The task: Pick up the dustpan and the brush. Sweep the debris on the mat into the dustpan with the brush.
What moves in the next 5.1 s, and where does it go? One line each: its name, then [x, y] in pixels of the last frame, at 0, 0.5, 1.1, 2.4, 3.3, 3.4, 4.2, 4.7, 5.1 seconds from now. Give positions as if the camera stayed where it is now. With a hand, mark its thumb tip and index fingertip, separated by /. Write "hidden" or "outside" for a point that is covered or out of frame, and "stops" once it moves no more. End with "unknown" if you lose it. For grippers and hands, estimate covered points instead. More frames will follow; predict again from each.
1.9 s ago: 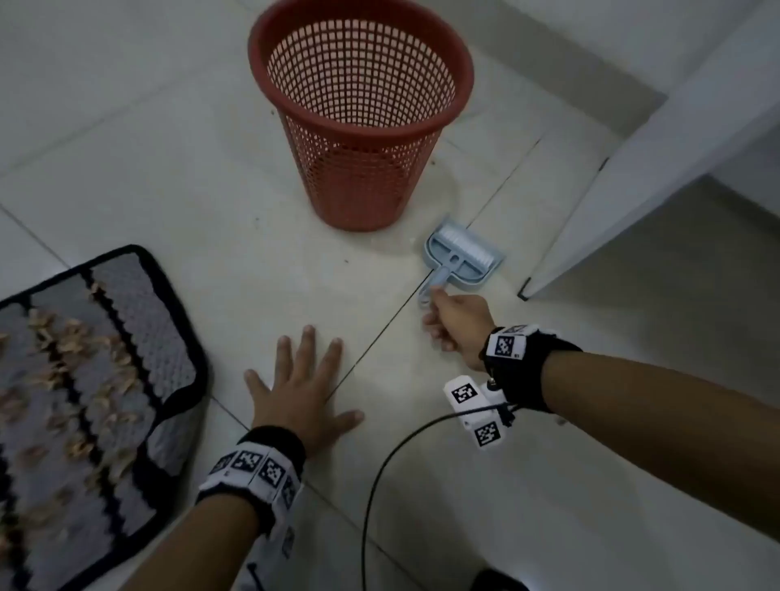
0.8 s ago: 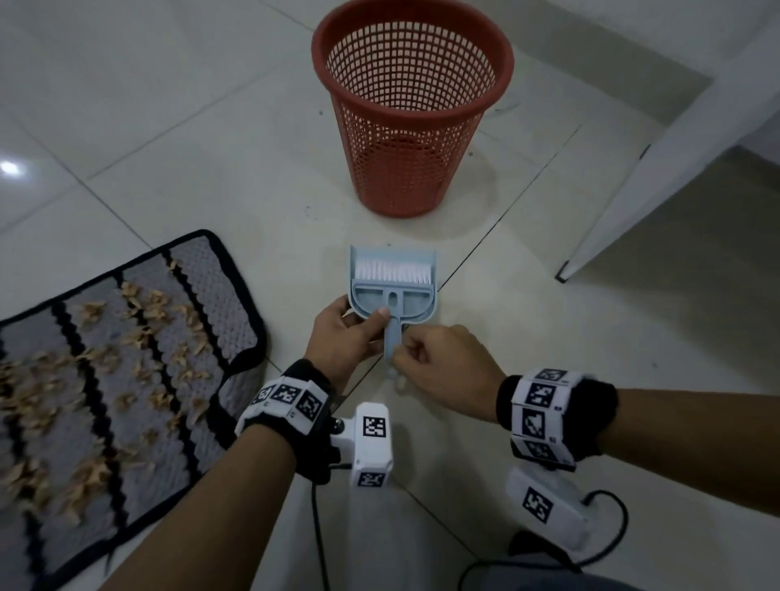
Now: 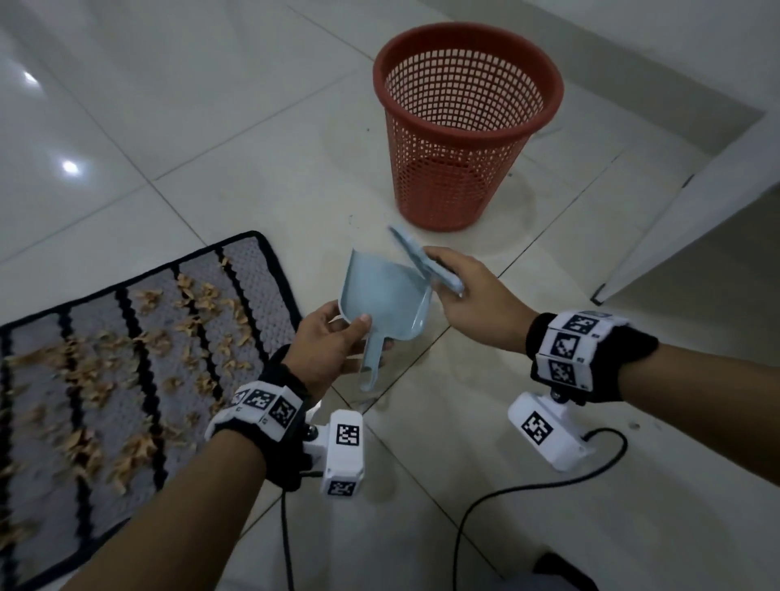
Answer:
light blue dustpan: [384, 299] [21, 363] outside outside outside outside outside outside outside
small light blue hand brush: [425, 261] [111, 271] outside outside outside outside outside outside outside
tan wood shavings: [146, 366] [146, 366] [146, 366] outside [13, 458] [11, 462] [14, 480] outside [27, 455]
left hand: [370, 320]/[367, 312] outside/[3, 342] outside outside outside outside outside outside outside
right hand: [427, 291]/[412, 274] [98, 263]/[147, 290] outside outside outside outside outside outside outside

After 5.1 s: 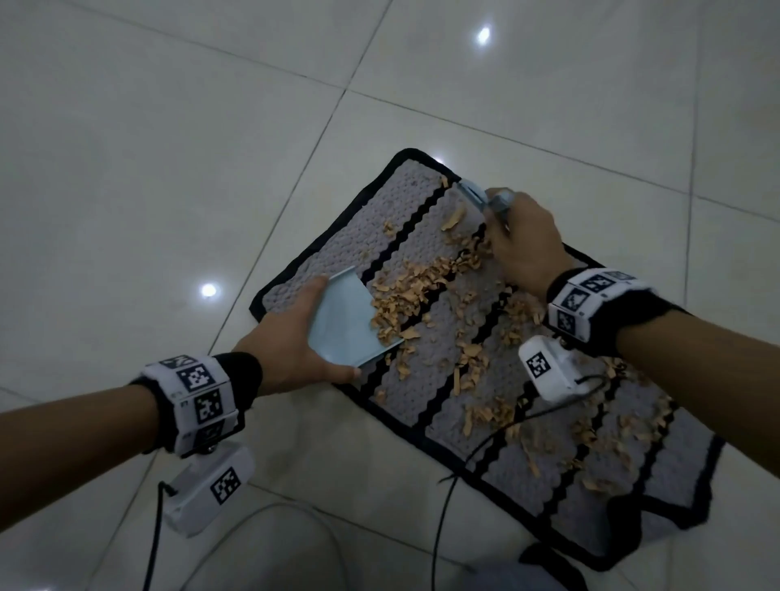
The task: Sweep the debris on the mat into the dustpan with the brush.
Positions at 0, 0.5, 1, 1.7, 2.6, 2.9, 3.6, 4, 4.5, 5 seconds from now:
light blue dustpan: [349, 320] [352, 322] [350, 316] [312, 341] [309, 345] [305, 344] [327, 354] [334, 349] stops
small light blue hand brush: [485, 201] [369, 284] [407, 260] [408, 314] [408, 334] [396, 332] [389, 228] [408, 275] [370, 245] [376, 233]
tan wood shavings: [412, 292] [360, 323] [356, 317] [321, 342] [321, 348] [316, 345] [337, 353] [345, 344] [350, 340] [351, 339]
left hand: [363, 372]/[325, 273] [370, 372]/[339, 276] [361, 369]/[320, 273] [322, 397]/[290, 293] [320, 402]/[282, 298] [315, 399]/[275, 296] [339, 412]/[294, 312] [345, 397]/[292, 310] [352, 396]/[295, 306] [353, 400]/[296, 310]
right hand: [489, 209]/[486, 207] [379, 298]/[374, 288] [415, 261]/[401, 249] [427, 318]/[427, 323] [422, 329]/[429, 340] [405, 323]/[416, 327] [397, 227]/[392, 230] [425, 274]/[405, 271] [394, 253]/[369, 244] [399, 240]/[375, 230]

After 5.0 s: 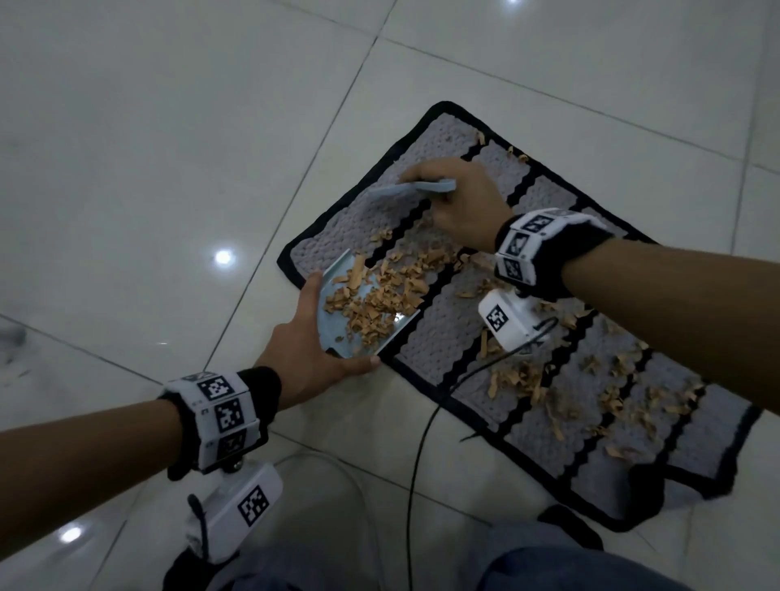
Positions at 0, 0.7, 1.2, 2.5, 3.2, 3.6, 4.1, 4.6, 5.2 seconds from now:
light blue dustpan: [364, 305] [367, 290] [368, 293] [361, 309] [362, 314] [373, 307] [368, 304] [380, 302] [432, 243]
small light blue hand brush: [409, 189] [417, 234] [413, 225] [430, 253] [415, 250] [454, 190] [380, 277] [398, 280] [503, 193]
tan wood shavings: [379, 299] [380, 291] [370, 301] [362, 315] [361, 321] [373, 311] [369, 318] [381, 316] [425, 255]
left hand: [381, 357]/[325, 266] [377, 344]/[339, 247] [380, 342]/[332, 253] [375, 359]/[326, 268] [379, 364]/[320, 273] [389, 355]/[334, 267] [390, 356]/[335, 264] [395, 350]/[347, 260] [437, 294]/[400, 202]
right hand: [433, 197]/[408, 186] [424, 253]/[422, 233] [426, 234]/[421, 244] [447, 255]/[417, 256] [419, 254]/[403, 252] [464, 204]/[467, 216] [397, 293]/[385, 269] [418, 296]/[403, 278] [503, 194]/[487, 196]

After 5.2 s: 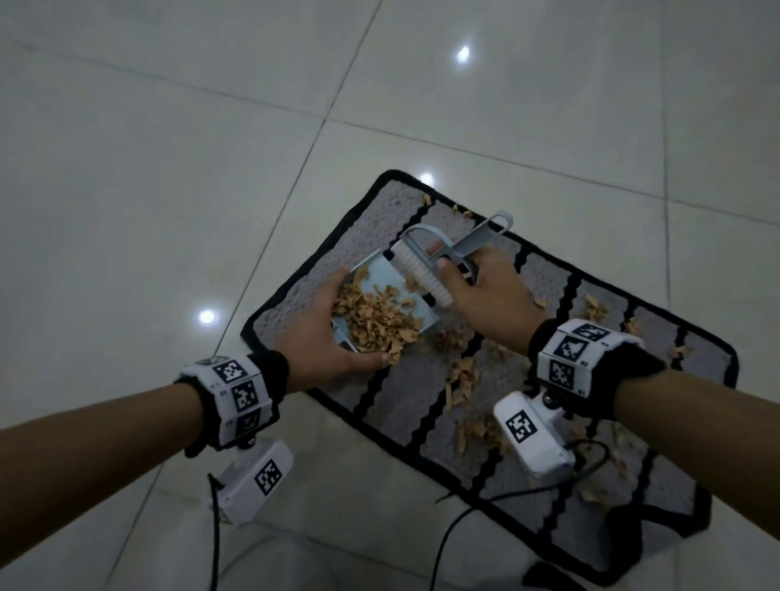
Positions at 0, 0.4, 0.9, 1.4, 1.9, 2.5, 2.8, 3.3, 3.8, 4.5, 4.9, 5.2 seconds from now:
light blue dustpan: [383, 305] [403, 248] [404, 246] [400, 264] [406, 265] [407, 264] [408, 265] [407, 266] [401, 284] [359, 321] [343, 366] [321, 404]
small light blue hand brush: [441, 255] [467, 183] [460, 223] [473, 163] [493, 175] [493, 162] [472, 185] [459, 191] [493, 270] [474, 313] [437, 301] [462, 325]
tan wood shavings: [378, 317] [397, 258] [398, 257] [394, 275] [399, 274] [401, 273] [402, 274] [401, 274] [394, 293] [354, 331] [337, 376] [315, 414]
left hand: [390, 355]/[351, 268] [409, 289]/[377, 210] [407, 287]/[382, 209] [403, 308]/[379, 225] [409, 305]/[381, 228] [411, 305]/[382, 229] [413, 305]/[385, 228] [410, 306]/[382, 228] [399, 327]/[382, 243] [355, 372]/[345, 276] [335, 422]/[326, 312] [313, 469]/[301, 345]
right hand: [441, 256]/[428, 258] [472, 182]/[465, 182] [483, 234]/[458, 219] [483, 168]/[477, 169] [499, 182]/[490, 185] [498, 172]/[488, 173] [479, 190]/[472, 191] [467, 198]/[454, 191] [508, 280]/[486, 271] [491, 322]/[462, 312] [454, 307]/[430, 299] [477, 332]/[448, 324]

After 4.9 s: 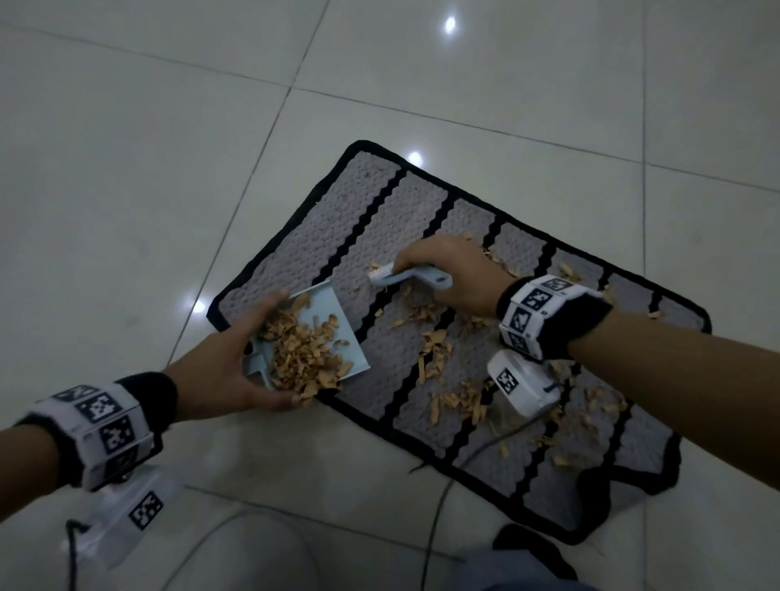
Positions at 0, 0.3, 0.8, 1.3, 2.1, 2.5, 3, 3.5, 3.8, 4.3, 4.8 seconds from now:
light blue dustpan: [308, 342] [286, 381] [264, 419] [313, 393] [369, 386] [398, 372] [416, 359] [416, 351] [413, 344] [414, 347] [420, 349]
small light blue hand brush: [407, 274] [430, 297] [412, 316] [423, 328] [490, 366] [546, 250] [455, 313] [483, 306] [487, 364] [481, 357] [487, 322]
tan wood shavings: [302, 353] [280, 392] [259, 430] [309, 404] [361, 397] [392, 386] [415, 369] [419, 353] stops
left hand: [299, 399]/[290, 288] [279, 446]/[265, 323] [265, 491]/[235, 364] [322, 457]/[286, 337] [370, 453]/[343, 334] [407, 435]/[365, 323] [426, 418]/[379, 313] [429, 403]/[378, 305] [410, 406]/[375, 301] [397, 398]/[373, 306] [422, 412]/[382, 305]
right hand: [424, 279]/[400, 272] [445, 303]/[416, 296] [426, 319]/[400, 319] [434, 330]/[411, 329] [488, 371]/[486, 375] [550, 249]/[545, 258] [469, 334]/[460, 319] [486, 313]/[477, 303] [487, 369]/[483, 378] [507, 357]/[494, 360] [506, 326]/[491, 323]

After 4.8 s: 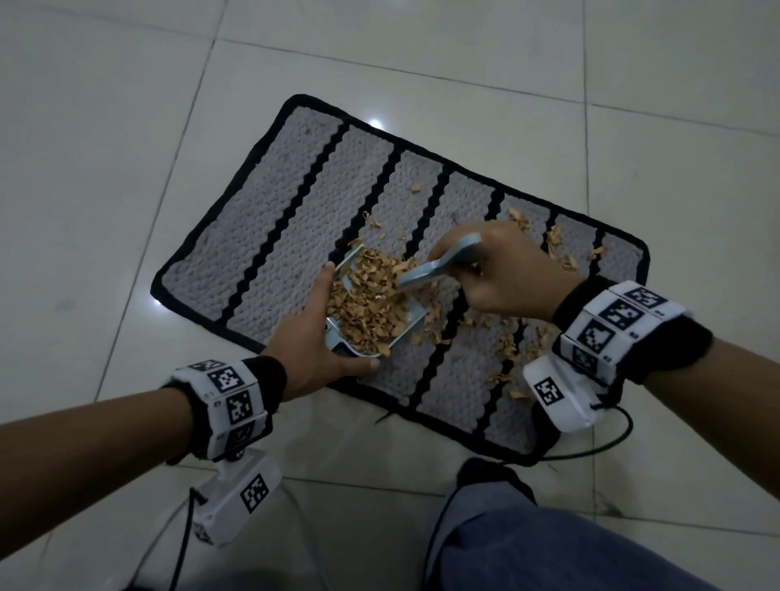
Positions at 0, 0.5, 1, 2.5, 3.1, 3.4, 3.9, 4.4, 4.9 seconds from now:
light blue dustpan: [372, 301] [372, 298] [362, 305] [362, 306] [363, 309] [355, 306] [359, 307] [370, 310] [374, 301]
small light blue hand brush: [433, 267] [429, 232] [371, 284] [385, 261] [412, 264] [452, 274] [444, 267] [434, 276] [430, 269]
tan wood shavings: [369, 300] [373, 295] [360, 315] [359, 311] [359, 310] [351, 308] [355, 307] [371, 310] [373, 302]
left hand: [378, 361]/[331, 261] [392, 346]/[324, 264] [388, 352]/[326, 269] [373, 357]/[320, 265] [363, 364]/[329, 263] [351, 363]/[329, 259] [359, 363]/[335, 260] [368, 367]/[343, 265] [372, 360]/[347, 255]
right hand: [452, 268]/[437, 267] [430, 245]/[429, 246] [388, 287]/[376, 275] [388, 263]/[389, 264] [432, 268]/[410, 260] [461, 280]/[443, 274] [446, 269]/[438, 265] [434, 288]/[428, 284] [428, 275]/[429, 295]

